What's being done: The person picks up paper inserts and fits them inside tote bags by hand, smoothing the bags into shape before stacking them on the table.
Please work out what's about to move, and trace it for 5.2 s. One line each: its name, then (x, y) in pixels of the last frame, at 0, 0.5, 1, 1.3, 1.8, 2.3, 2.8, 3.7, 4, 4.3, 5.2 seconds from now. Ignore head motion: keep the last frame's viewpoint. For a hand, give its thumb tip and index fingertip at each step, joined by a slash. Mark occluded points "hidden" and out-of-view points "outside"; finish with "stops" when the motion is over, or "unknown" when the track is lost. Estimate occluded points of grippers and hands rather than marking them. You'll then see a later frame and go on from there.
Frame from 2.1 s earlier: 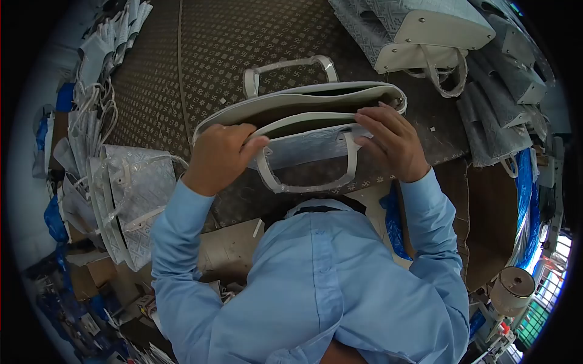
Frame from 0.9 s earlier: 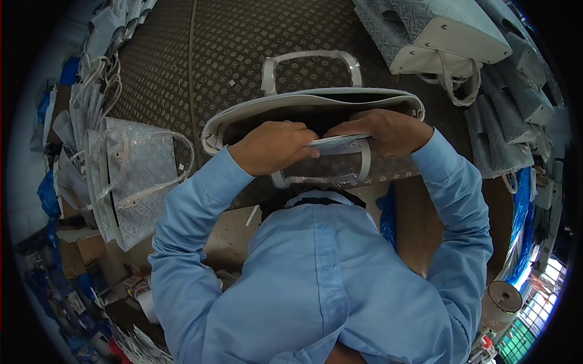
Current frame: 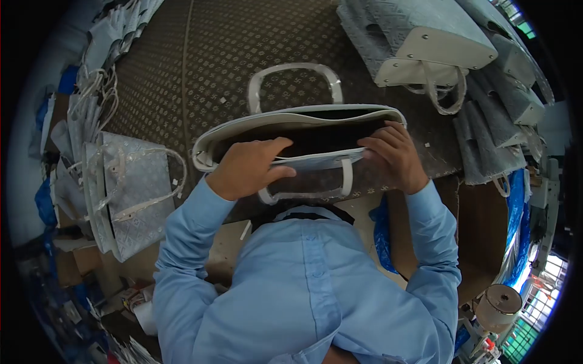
light gray patterned tote bag with white handles: (303, 144) (285, 152) (277, 152) (275, 155) (312, 139) (298, 150) (290, 148) (272, 153) (281, 134) (278, 128) (273, 124)
left hand: (295, 170)/(293, 151) (271, 174)/(266, 170) (248, 184)/(249, 172) (233, 186)/(231, 177) (332, 163)/(322, 157) (229, 178)/(225, 165) (216, 149)/(204, 135) (291, 95)/(290, 87) (318, 88)/(323, 81) (253, 116)/(252, 108) (261, 139)/(261, 126)
right hand: (362, 156)/(358, 139) (298, 166)/(307, 159) (299, 170)/(294, 157) (328, 162)/(329, 150) (350, 165)/(342, 148) (380, 142)/(378, 130) (387, 108)/(387, 94) (324, 276)/(303, 253) (356, 129)/(354, 106) (344, 133)/(335, 106) (329, 138)/(326, 124)

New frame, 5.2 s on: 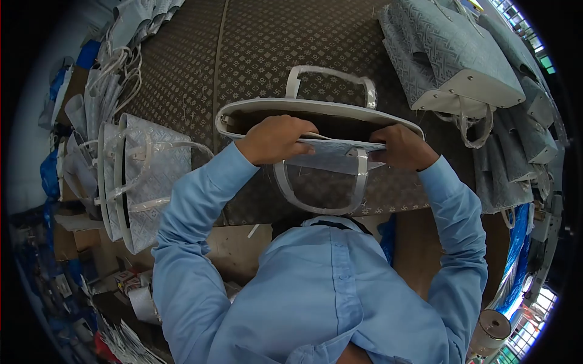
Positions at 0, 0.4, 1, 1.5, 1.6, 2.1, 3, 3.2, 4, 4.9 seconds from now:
light gray patterned tote bag with white handles: (323, 138) (321, 141) (337, 140) (329, 135) (330, 133) (335, 134) (325, 148) (321, 146) (297, 142) (297, 141)
left hand: (313, 153)/(311, 139) (310, 154)/(309, 146) (337, 156)/(329, 149) (384, 163)/(371, 156) (386, 163)/(373, 155) (401, 166)/(385, 157) (291, 151)/(292, 137) (301, 151)/(303, 136) (265, 146)/(261, 141) (248, 159)/(250, 152)
right hand: (373, 160)/(372, 146) (370, 158)/(371, 144) (394, 163)/(398, 132) (395, 160)/(407, 141) (396, 161)/(406, 143) (400, 163)/(404, 139) (393, 161)/(392, 148) (387, 159)/(380, 145) (302, 151)/(309, 148) (294, 163)/(290, 154)

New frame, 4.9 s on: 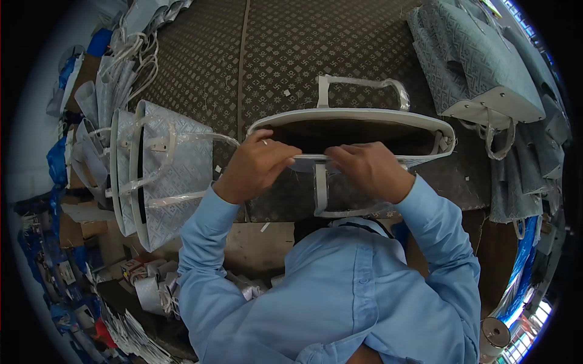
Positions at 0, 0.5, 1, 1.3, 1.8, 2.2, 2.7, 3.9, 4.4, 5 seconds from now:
light gray patterned tote bag with white handles: (346, 144) (349, 146) (342, 156) (351, 163) (341, 162) (371, 152) (367, 141) (355, 152) (364, 150) (360, 148)
left hand: (293, 159)/(295, 151) (310, 169)/(317, 155) (271, 161)/(278, 144) (303, 163)/(302, 146) (298, 167)/(294, 162) (273, 155)/(275, 147) (231, 123)/(252, 108) (264, 121)/(268, 106) (305, 150)/(311, 134) (347, 165)/(346, 154)
right hand: (341, 166)/(337, 156) (338, 172)/(327, 157) (370, 167)/(356, 148) (422, 163)/(415, 145) (397, 166)/(395, 155) (432, 158)/(436, 147) (444, 121)/(444, 109) (420, 162)/(430, 136) (415, 158)/(418, 151) (363, 161)/(370, 156)

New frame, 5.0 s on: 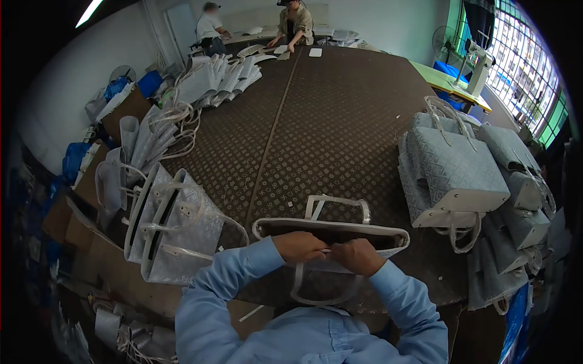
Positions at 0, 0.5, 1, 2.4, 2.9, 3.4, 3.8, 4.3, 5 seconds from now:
light gray patterned tote bag with white handles: (328, 244) (330, 252) (327, 247) (435, 92) (453, 125) (446, 128) (456, 131) stops
left hand: (319, 256)/(321, 250) (285, 248)/(279, 237) (268, 207)/(266, 203) (289, 245)/(287, 240) (301, 264)/(302, 260) (301, 263)/(301, 261) (301, 261)/(301, 259) (303, 261)/(302, 258) (347, 281)/(337, 273)
right hand: (332, 255)/(338, 253) (382, 262)/(390, 251) (374, 260)/(385, 234) (499, 133)/(499, 121) (466, 156)/(469, 152) (473, 166)/(469, 160) (426, 215)/(416, 212) (433, 223)/(423, 222) (394, 257)/(392, 249)

